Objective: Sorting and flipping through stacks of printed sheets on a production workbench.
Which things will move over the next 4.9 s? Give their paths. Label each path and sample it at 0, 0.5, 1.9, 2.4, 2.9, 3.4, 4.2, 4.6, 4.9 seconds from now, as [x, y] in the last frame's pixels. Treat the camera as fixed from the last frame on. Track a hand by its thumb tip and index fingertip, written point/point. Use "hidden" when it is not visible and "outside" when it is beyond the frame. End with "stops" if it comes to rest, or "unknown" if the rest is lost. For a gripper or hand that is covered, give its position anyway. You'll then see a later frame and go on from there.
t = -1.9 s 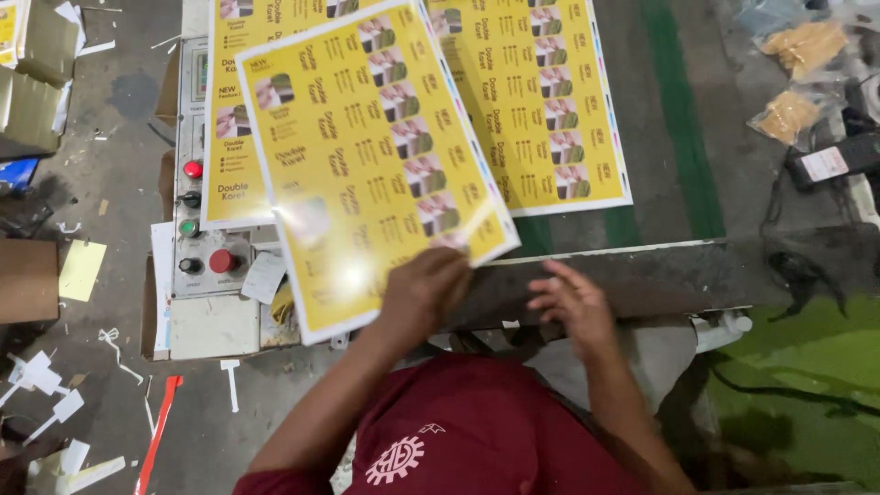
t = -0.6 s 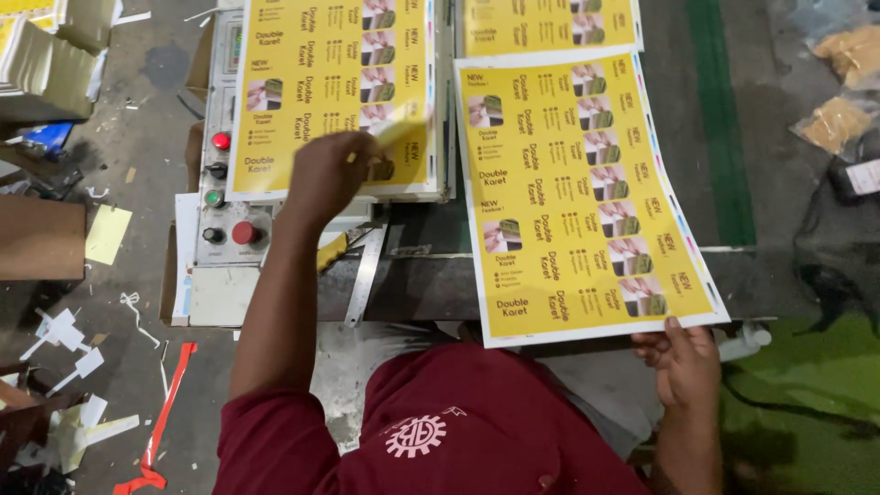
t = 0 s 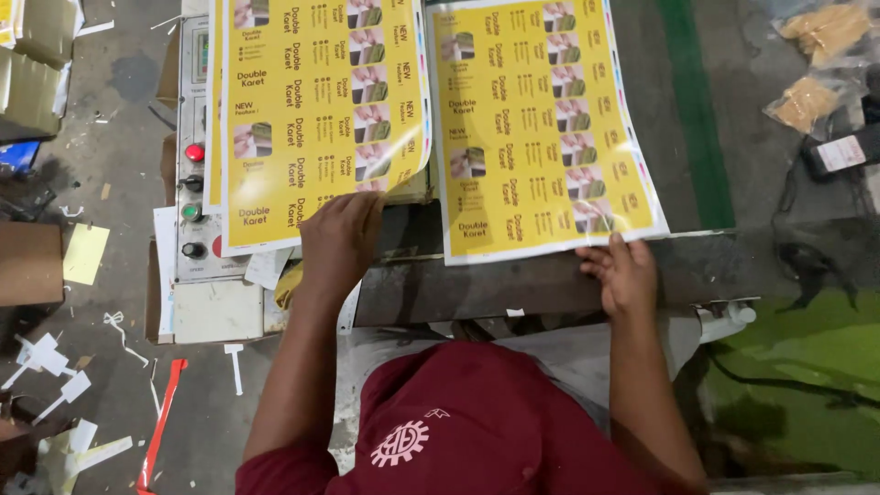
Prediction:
yellow printed label sheet: [542, 128] [538, 65] [538, 65] hidden hidden hidden hidden hidden hidden
yellow printed label sheet: [323, 117] [358, 134] [561, 173] [540, 110] [553, 38] [553, 38] [553, 38] hidden hidden
yellow printed label sheet: [367, 156] [367, 156] [304, 86] [328, 121] [401, 166] [500, 167] [554, 171] [537, 124] [549, 82]
yellow printed label sheet: hidden hidden [277, 76] [277, 76] [277, 76] [277, 76] [309, 98] [303, 101] [290, 93]
left hand: [380, 203]/[379, 202] [437, 248]/[439, 242] [336, 148]/[333, 157] [382, 211]/[380, 212] [515, 280]/[508, 279] [393, 199]/[396, 196] [341, 148]/[336, 152] [349, 198]/[354, 197] [321, 167]/[326, 169]
right hand: [618, 237]/[614, 228] [551, 265]/[547, 246] [658, 297]/[654, 289] [626, 216]/[626, 204] [519, 283]/[509, 271] [631, 280]/[627, 273] [654, 287]/[651, 280] [624, 229]/[625, 219] [597, 258]/[599, 238]

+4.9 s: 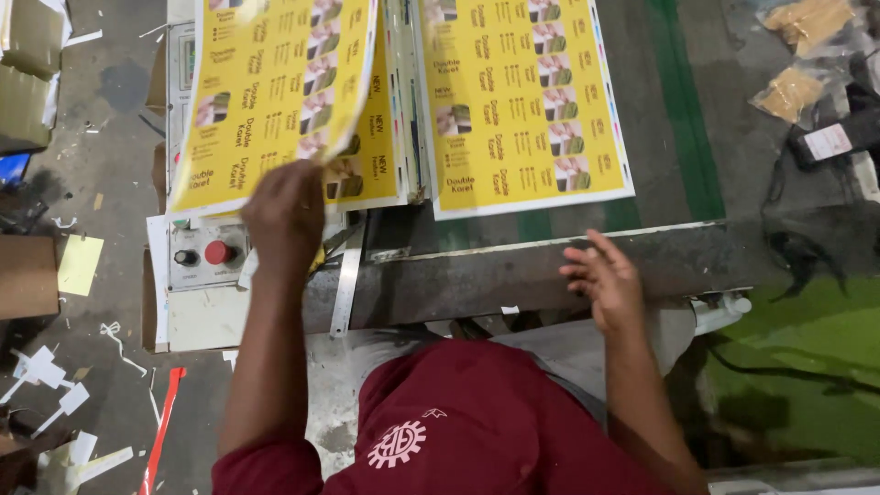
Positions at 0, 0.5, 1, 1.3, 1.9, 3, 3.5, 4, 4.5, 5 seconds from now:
yellow printed label sheet: [278, 94] [408, 152] [543, 166] [562, 170] [534, 130] [559, 52] [559, 52] [559, 52] hidden hidden
yellow printed label sheet: [369, 151] [369, 151] [369, 151] [297, 94] [298, 102] [452, 153] [547, 186] [531, 147] [530, 60] [530, 60]
yellow printed label sheet: hidden hidden hidden hidden hidden [269, 113] [298, 106] [303, 119] [317, 119] [415, 164]
left hand: [313, 168]/[318, 171] [504, 275]/[502, 261] [383, 219]/[370, 177] [351, 176]/[353, 177] [348, 189]/[353, 185] [404, 214]/[405, 202] [348, 206]/[351, 197] [340, 188]/[339, 188] [374, 223]/[373, 220] [484, 278]/[478, 277]
right hand: [592, 253]/[593, 234] [513, 261]/[508, 259] [644, 279]/[640, 278] [652, 292]/[646, 291] [610, 231]/[606, 225] [591, 262]/[585, 255] [667, 296]/[662, 294] [631, 258]/[630, 253] [586, 263]/[587, 245] [532, 269]/[525, 263]

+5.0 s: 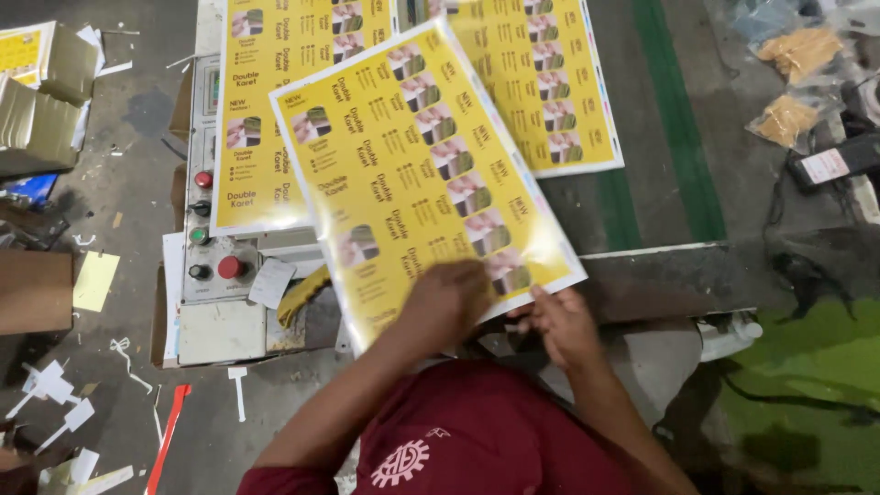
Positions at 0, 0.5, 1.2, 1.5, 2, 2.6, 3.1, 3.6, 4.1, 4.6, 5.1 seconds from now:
yellow printed label sheet: [424, 186] [566, 210] [547, 174] [534, 142] [554, 75] [554, 75] [554, 75] hidden hidden hidden hidden
yellow printed label sheet: [282, 96] [282, 96] [321, 115] [310, 110] [401, 153] [504, 180] [567, 202] [537, 160] [553, 99] stops
yellow printed label sheet: hidden hidden hidden [284, 114] [284, 114] [284, 114] [323, 114] [332, 128] [397, 166] [476, 186] [563, 204]
left hand: [488, 296]/[482, 295] [378, 229]/[367, 198] [354, 196]/[351, 199] [342, 183]/[335, 190] [491, 273]/[487, 270] [386, 218]/[384, 201] [353, 201]/[358, 197] [361, 201]/[358, 202] [480, 275]/[480, 275] [413, 229]/[413, 217] [362, 212]/[363, 202]
right hand: [536, 288]/[529, 282] [671, 324]/[667, 321] [626, 283]/[622, 279] [616, 253]/[611, 247] [512, 287]/[506, 269] [624, 293]/[619, 288] [666, 319]/[663, 316] [619, 268]/[615, 264] [534, 290]/[524, 271] [605, 287]/[597, 279] [672, 319]/[666, 313]

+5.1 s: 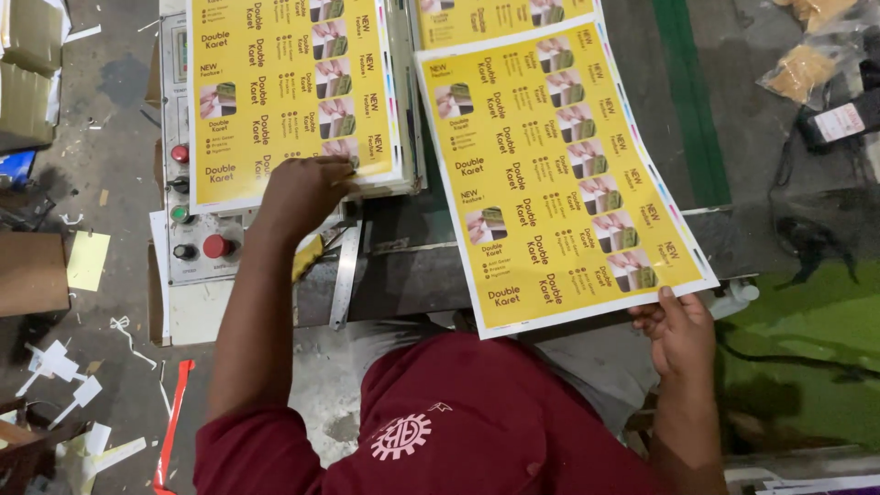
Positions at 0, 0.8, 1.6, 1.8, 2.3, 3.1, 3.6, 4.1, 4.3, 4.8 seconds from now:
yellow printed label sheet: [557, 176] [533, 131] [536, 47] [536, 47] [536, 47] [536, 47] hidden hidden hidden hidden
yellow printed label sheet: [293, 89] [306, 124] [336, 124] [389, 150] [500, 142] [536, 140] [538, 42] stops
yellow printed label sheet: hidden hidden [216, 97] [216, 97] [216, 97] [276, 86] [314, 125] [401, 159] [446, 161] [560, 175]
left hand: [348, 190]/[349, 179] [368, 198]/[369, 204] [421, 233]/[421, 232] [501, 269]/[501, 257] [375, 199]/[364, 164] [330, 171]/[329, 172] [390, 240]/[391, 229] [501, 275]/[497, 259] [425, 208]/[424, 202] [359, 194]/[358, 173]
right hand: [668, 291]/[663, 284] [615, 246]/[611, 238] [553, 233]/[548, 215] [496, 273]/[486, 267] [626, 264]/[623, 250] [627, 256]/[626, 245] [594, 216]/[597, 201] [527, 261]/[517, 253] [584, 254]/[577, 243] [679, 286]/[677, 271]

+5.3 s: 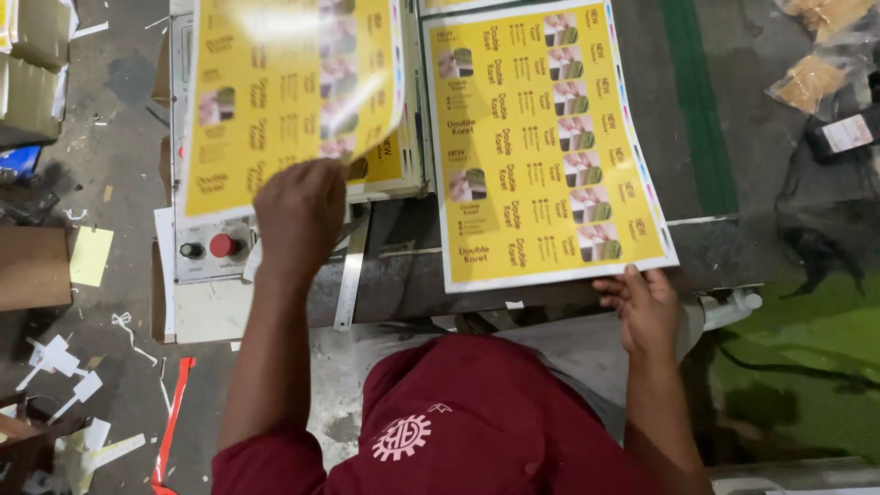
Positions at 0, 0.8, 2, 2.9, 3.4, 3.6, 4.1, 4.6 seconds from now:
yellow printed label sheet: [543, 148] [541, 68] [541, 68] hidden hidden hidden hidden hidden
yellow printed label sheet: [293, 89] [404, 150] [553, 176] [549, 63] stops
yellow printed label sheet: [382, 158] [382, 158] [293, 90] [338, 113] [438, 157] [498, 165] [558, 182] [532, 144]
yellow printed label sheet: hidden hidden [234, 99] [234, 99] [234, 99] [234, 99] [298, 84] [314, 110]
left hand: [342, 170]/[340, 175] [507, 273]/[501, 268] [331, 155]/[329, 156] [437, 232]/[440, 226] [434, 231]/[433, 228] [377, 204]/[369, 175] [341, 167]/[338, 168] [364, 202]/[362, 202]
right hand: [633, 268]/[631, 258] [507, 293]/[505, 270] [653, 299]/[649, 295] [536, 265]/[532, 247] [573, 262]/[568, 252] [628, 275]/[627, 267] [666, 302]/[664, 297] [629, 256]/[630, 247]

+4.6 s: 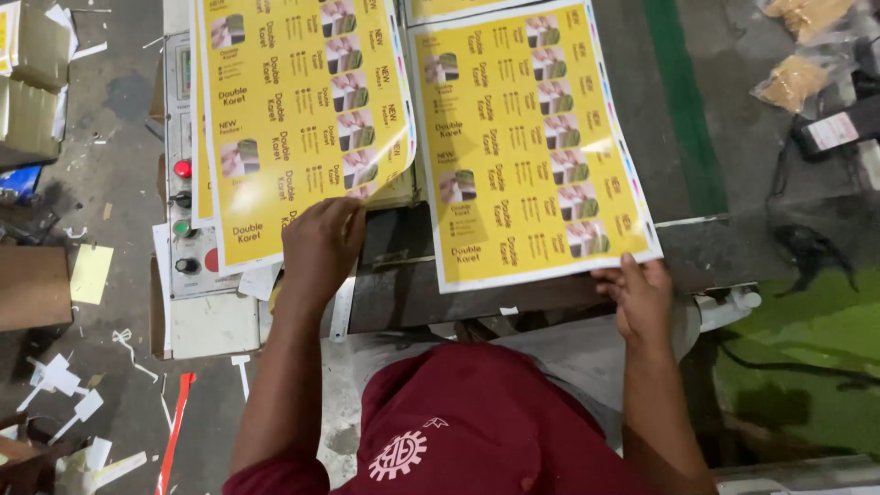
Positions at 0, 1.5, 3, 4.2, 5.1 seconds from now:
yellow printed label sheet: [529, 148] [495, 19] hidden hidden hidden
yellow printed label sheet: [305, 127] [550, 182] [535, 81] [535, 81] hidden
yellow printed label sheet: [377, 167] [377, 167] [382, 160] [557, 177] [540, 97]
yellow printed label sheet: hidden hidden [225, 106] [286, 91] [357, 147]
left hand: [363, 210]/[360, 210] [359, 200]/[359, 187] [503, 275]/[498, 270] [309, 146]/[310, 147] [451, 256]/[452, 252]
right hand: [630, 258]/[630, 248] [665, 290]/[661, 287] [505, 278]/[500, 267] [670, 297]/[666, 285] [560, 269]/[557, 250]

